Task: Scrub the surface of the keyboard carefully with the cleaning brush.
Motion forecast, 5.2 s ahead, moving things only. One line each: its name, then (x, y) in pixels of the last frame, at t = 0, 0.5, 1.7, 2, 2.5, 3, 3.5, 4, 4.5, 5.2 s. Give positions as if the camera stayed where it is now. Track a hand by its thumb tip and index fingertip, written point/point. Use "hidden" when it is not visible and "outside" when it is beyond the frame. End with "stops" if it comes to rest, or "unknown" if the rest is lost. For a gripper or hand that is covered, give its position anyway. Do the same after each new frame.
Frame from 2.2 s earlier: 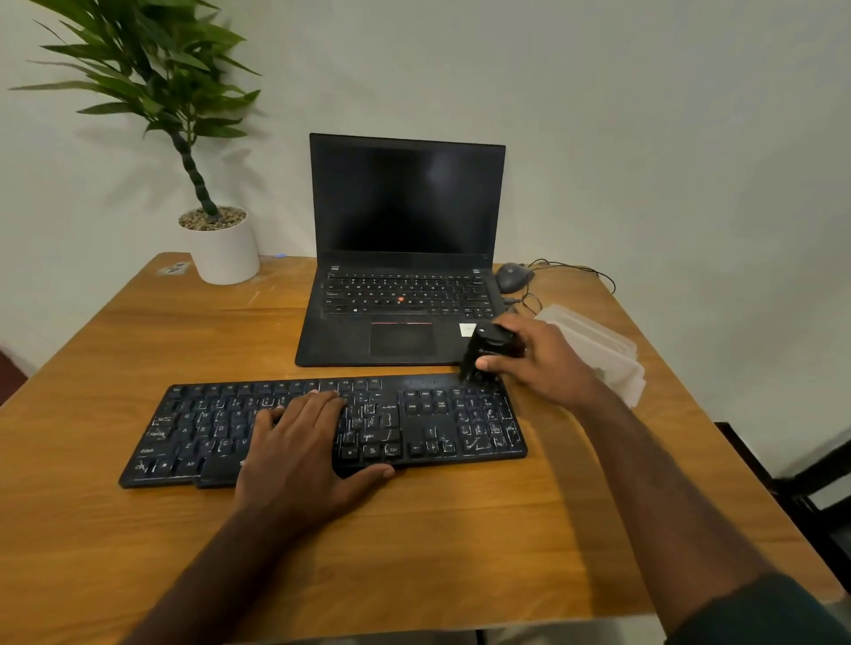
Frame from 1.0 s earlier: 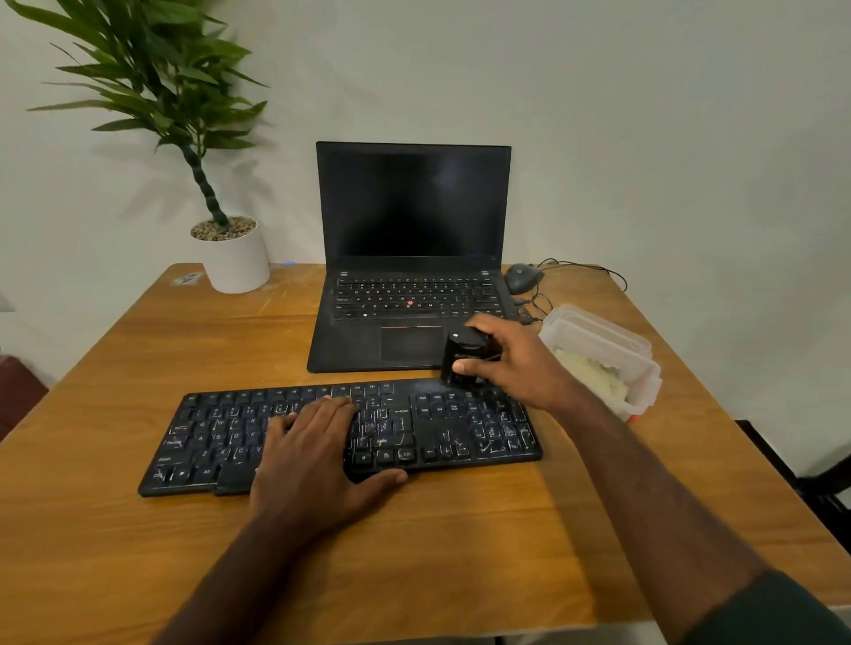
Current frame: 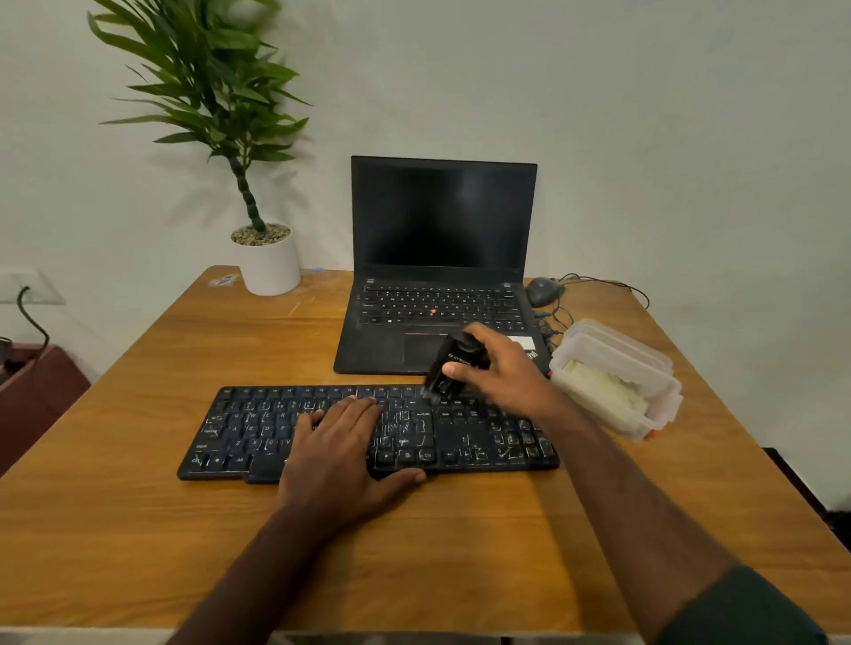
black cleaning brush: (453, 366) (480, 362) (475, 341) (432, 364) (534, 355) (525, 350) (419, 363) (231, 363) (245, 365) (266, 362)
left hand: (427, 465)/(376, 407) (425, 465)/(374, 409) (426, 466)/(374, 404) (427, 466)/(375, 406) (425, 466)/(374, 404) (425, 463)/(372, 409) (386, 459)/(336, 407) (261, 463)/(203, 406) (264, 466)/(199, 406) (289, 470)/(219, 411)
right hand: (446, 366)/(453, 348) (470, 370)/(472, 346) (469, 344)/(475, 327) (424, 370)/(434, 352) (526, 362)/(529, 339) (520, 352)/(527, 333) (412, 363)/(422, 349) (214, 371)/(223, 345) (230, 368)/(233, 350) (253, 370)/(253, 348)

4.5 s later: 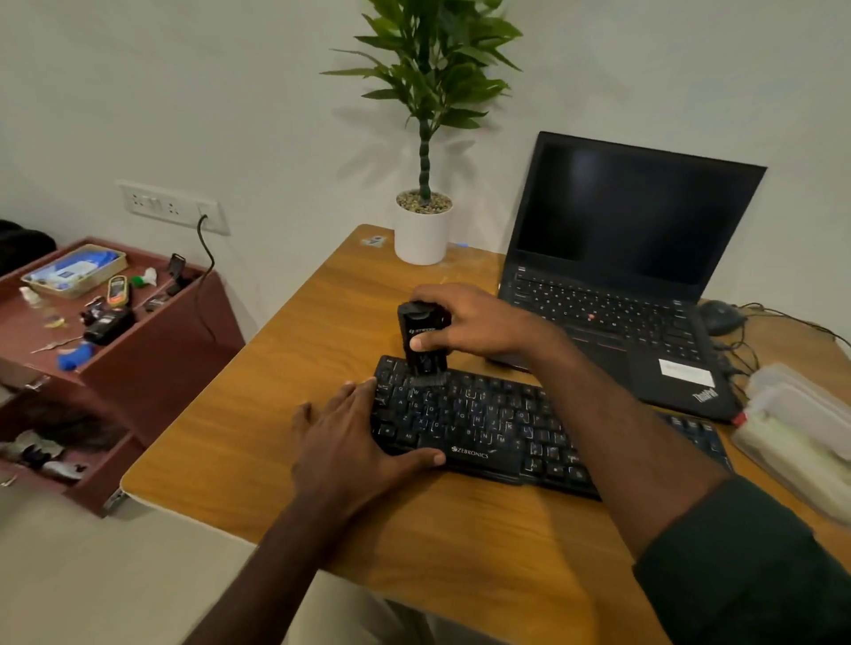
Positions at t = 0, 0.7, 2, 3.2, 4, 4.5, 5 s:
black cleaning brush: (424, 340) (448, 343) (534, 372) (613, 387) (632, 393) (665, 391) (649, 397)
left hand: (442, 450)/(372, 369) (466, 461)/(388, 378) stops
right hand: (412, 340)/(414, 322) (436, 348)/(438, 325) (521, 381)/(515, 355) (601, 395)/(595, 368) (619, 401)/(614, 372) (653, 391)/(647, 363) (641, 402)/(635, 371)

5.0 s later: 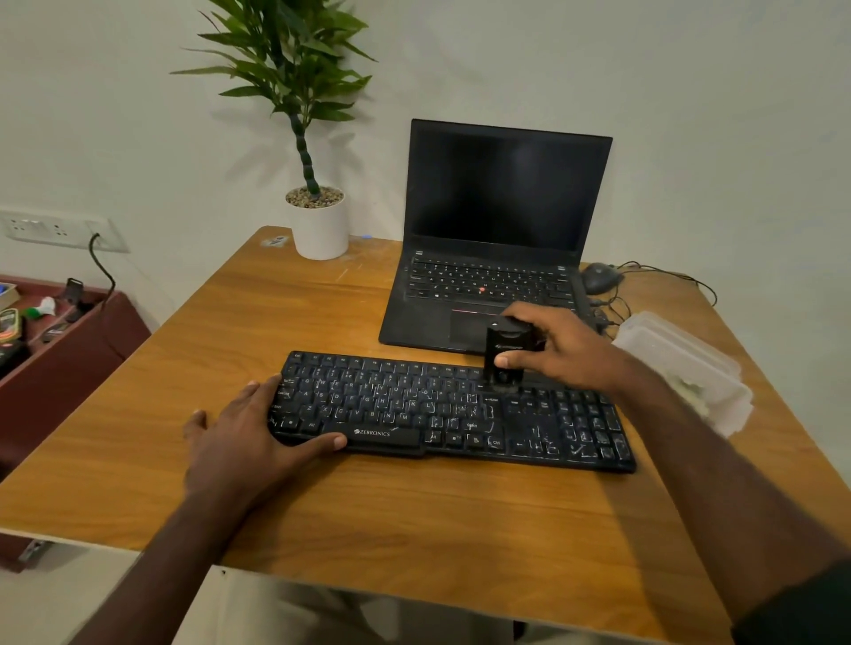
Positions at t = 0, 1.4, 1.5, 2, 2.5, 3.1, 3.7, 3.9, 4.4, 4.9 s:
black cleaning brush: (508, 352) (504, 347) (508, 347) (499, 342) (506, 344) (500, 346) (560, 349) (555, 346) (560, 355) (582, 358)
left hand: (339, 435)/(274, 372) (508, 435)/(457, 360) (501, 434)/(454, 360) stops
right hand: (501, 358)/(496, 331) (491, 355)/(491, 329) (494, 356)/(493, 327) (488, 349)/(489, 324) (495, 353)/(496, 325) (493, 355)/(492, 327) (548, 358)/(549, 326) (546, 353)/(550, 323) (547, 367)/(548, 334) (571, 370)/(575, 335)

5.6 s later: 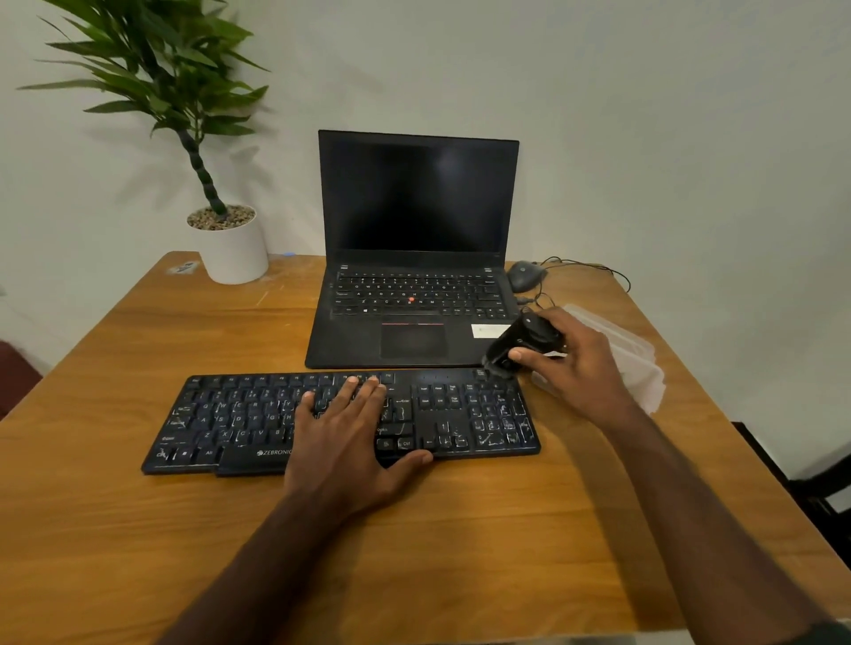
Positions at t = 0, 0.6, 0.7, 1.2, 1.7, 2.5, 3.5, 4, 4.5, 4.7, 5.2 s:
black cleaning brush: (520, 344) (521, 356) (519, 353) (473, 352) (472, 342) (422, 347) (285, 357) (158, 384) (161, 374) (183, 383) (144, 386)
left hand: (433, 448)/(381, 379) (432, 447)/(381, 380) (433, 447)/(382, 381) (432, 447)/(381, 377) (432, 448)/(381, 375) (432, 444)/(381, 375) (233, 446)/(174, 407) (229, 467)/(171, 410) (230, 471)/(162, 413) stops
right hand: (514, 353)/(519, 322) (509, 367)/(516, 335) (508, 361)/(515, 329) (463, 360)/(472, 337) (459, 348)/(470, 326) (410, 353)/(422, 328) (272, 361)/(282, 341) (139, 391)/(147, 363) (141, 385)/(145, 356) (161, 397)/(165, 371) (125, 399)/(126, 368)

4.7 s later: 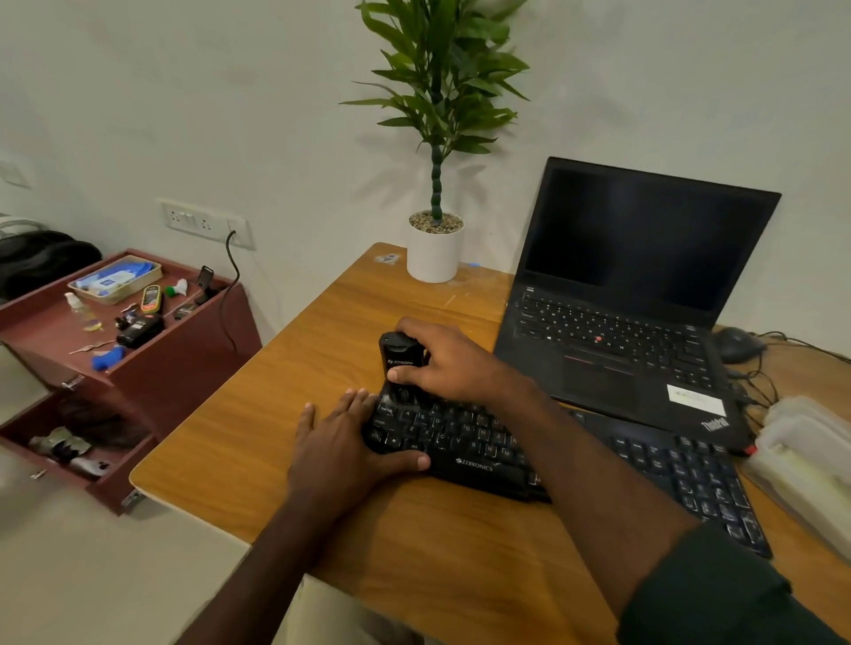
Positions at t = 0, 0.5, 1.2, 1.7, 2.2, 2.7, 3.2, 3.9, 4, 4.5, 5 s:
black cleaning brush: (404, 364) (377, 358) (376, 348) (388, 359) (409, 350) (423, 363) (455, 363) (482, 378) (478, 367) (466, 380) (490, 377)
right hand: (387, 371)/(393, 349) (363, 364)/(368, 339) (362, 359)/(383, 340) (373, 361)/(392, 344) (393, 358)/(403, 337) (408, 369)/(416, 349) (441, 367)/(445, 347) (469, 392)/(473, 373) (465, 378)/(469, 361) (452, 390)/(451, 372) (474, 385)/(480, 369)

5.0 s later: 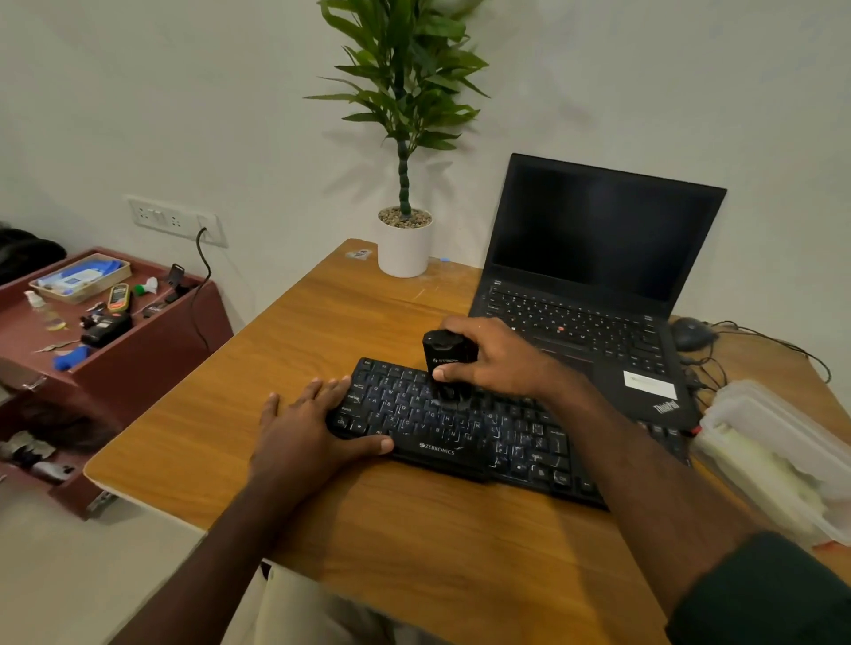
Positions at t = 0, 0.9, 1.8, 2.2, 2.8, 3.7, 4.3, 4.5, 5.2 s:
black cleaning brush: (449, 364) (525, 367) (540, 386) (587, 395) (598, 398) (607, 398) (625, 414) (607, 406) (677, 408)
left hand: (390, 439)/(346, 369) (394, 441)/(347, 369) (531, 485)/(483, 397) (526, 478)/(480, 397) stops
right hand: (434, 372)/(440, 356) (510, 371)/(513, 351) (522, 391)/(527, 368) (572, 397)/(568, 375) (583, 403)/(574, 380) (595, 399)/(601, 377) (611, 412)/(620, 391) (591, 401)/(608, 384) (656, 401)/(667, 379)

